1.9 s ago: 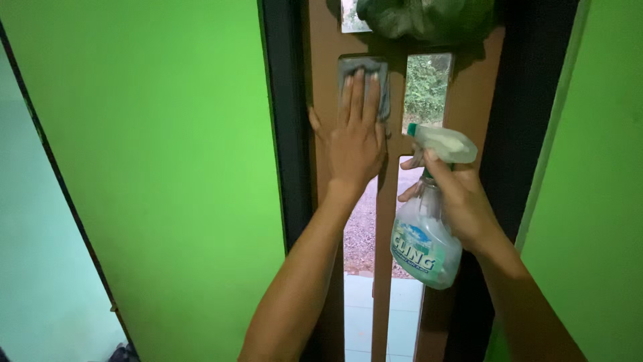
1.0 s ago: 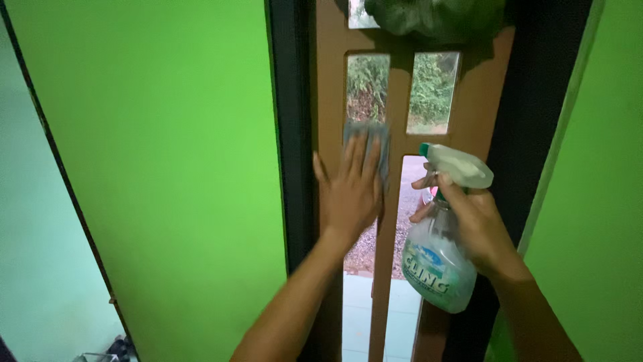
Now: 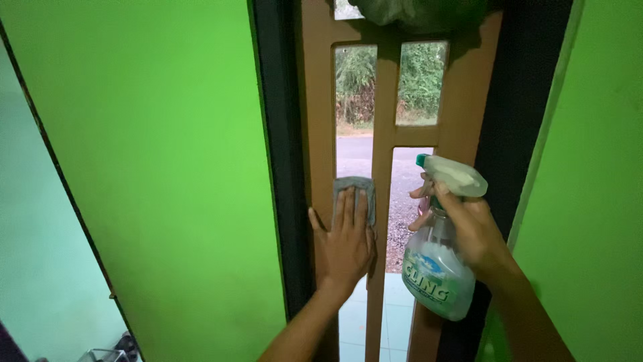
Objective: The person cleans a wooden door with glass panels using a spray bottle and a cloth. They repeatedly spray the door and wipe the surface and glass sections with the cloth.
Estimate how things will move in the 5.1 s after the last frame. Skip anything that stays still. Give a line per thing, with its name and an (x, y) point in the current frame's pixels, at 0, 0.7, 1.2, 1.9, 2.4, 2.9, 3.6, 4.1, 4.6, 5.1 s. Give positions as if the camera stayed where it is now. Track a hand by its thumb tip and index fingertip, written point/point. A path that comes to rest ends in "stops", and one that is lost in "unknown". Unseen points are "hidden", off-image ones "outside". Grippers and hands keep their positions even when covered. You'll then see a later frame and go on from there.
clear spray bottle with green nozzle: (440, 244) (450, 249) (453, 248) (448, 245) (447, 241) (442, 237) (443, 242) (441, 243) (441, 245) (444, 259)
gray cleaning cloth: (355, 199) (353, 231) (354, 129) (363, 149) (359, 160) (371, 156) (368, 158) (364, 175) (364, 173) (365, 100)
left hand: (368, 222)/(361, 185) (366, 254)/(360, 222) (365, 163)/(362, 125) (379, 178)/(372, 138) (373, 180)/(365, 143) (381, 183)/(380, 146) (380, 185)/(377, 148) (377, 200)/(373, 167) (377, 198)/(373, 162) (370, 140)/(373, 101)
right hand: (443, 183)/(421, 186) (449, 191)/(432, 191) (453, 188)/(433, 185) (452, 184)/(436, 181) (445, 182)/(429, 180) (440, 178)/(426, 172) (442, 183)/(424, 181) (444, 184)/(425, 184) (441, 185)/(423, 185) (444, 201)/(431, 195)

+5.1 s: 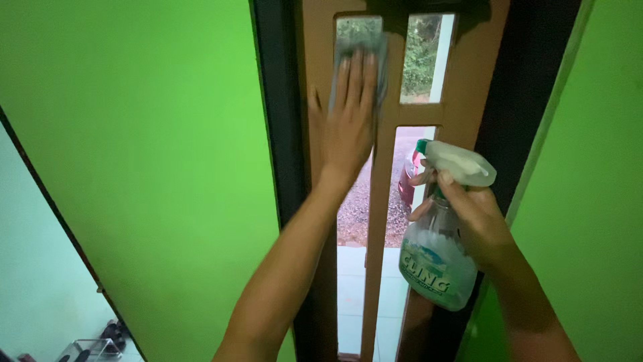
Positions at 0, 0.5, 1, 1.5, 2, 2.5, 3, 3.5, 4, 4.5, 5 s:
clear spray bottle with green nozzle: (441, 233) (430, 265) (416, 269) (419, 251) (365, 214) (356, 186) (342, 184) (312, 201) (260, 207) (286, 185) (314, 165)
gray cleaning cloth: (359, 65) (368, 208) (379, 216) (399, 200) (476, 192) (507, 181) (501, 198) (501, 198) (484, 198) (476, 141) (430, 48)
left hand: (365, 110)/(368, 66) (359, 211)/(360, 187) (349, 216)/(360, 200) (426, 287)/(390, 197) (393, 187)/(386, 154) (384, 147)/(385, 125) (368, 146)/(348, 108) (340, 166)/(335, 127) (278, 176)/(268, 141) (311, 165)/(315, 123) (343, 143)/(350, 107)
right hand: (444, 174)/(428, 168) (440, 206)/(427, 192) (436, 204)/(413, 202) (415, 210)/(406, 201) (484, 201)/(495, 174) (538, 178)/(528, 146) (513, 196)/(520, 162) (522, 187)/(535, 153) (502, 187)/(513, 157) (511, 126)/(531, 107) (454, 35)/(504, 9)

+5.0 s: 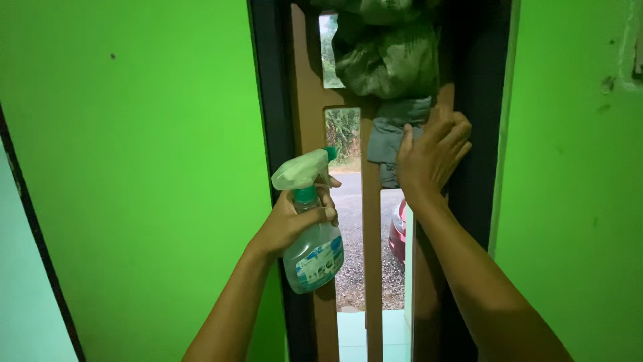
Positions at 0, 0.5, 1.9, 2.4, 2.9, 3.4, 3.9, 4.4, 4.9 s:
gray cleaning cloth: (394, 139) (393, 131) (402, 146) (385, 141) (385, 149) (388, 140) (386, 134) (416, 175) (440, 199)
right hand: (410, 130)/(439, 113) (388, 154)/(399, 130) (407, 152)/(423, 145) (387, 153)/(391, 136) (394, 167)/(392, 149) (395, 163)/(395, 147) (391, 154)/(394, 145) (421, 169)/(411, 175) (453, 199)/(443, 189)

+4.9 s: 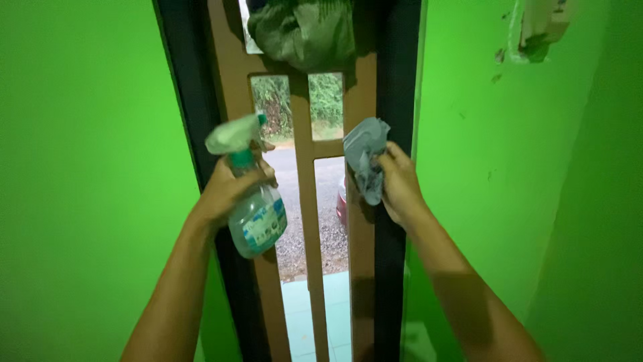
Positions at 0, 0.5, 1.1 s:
clear spray bottle with green nozzle: (251, 196) (262, 210) (266, 205)
gray cleaning cloth: (366, 157) (342, 114) (329, 93)
right hand: (376, 157)/(368, 149) (345, 134)/(346, 111) (334, 119)/(335, 91)

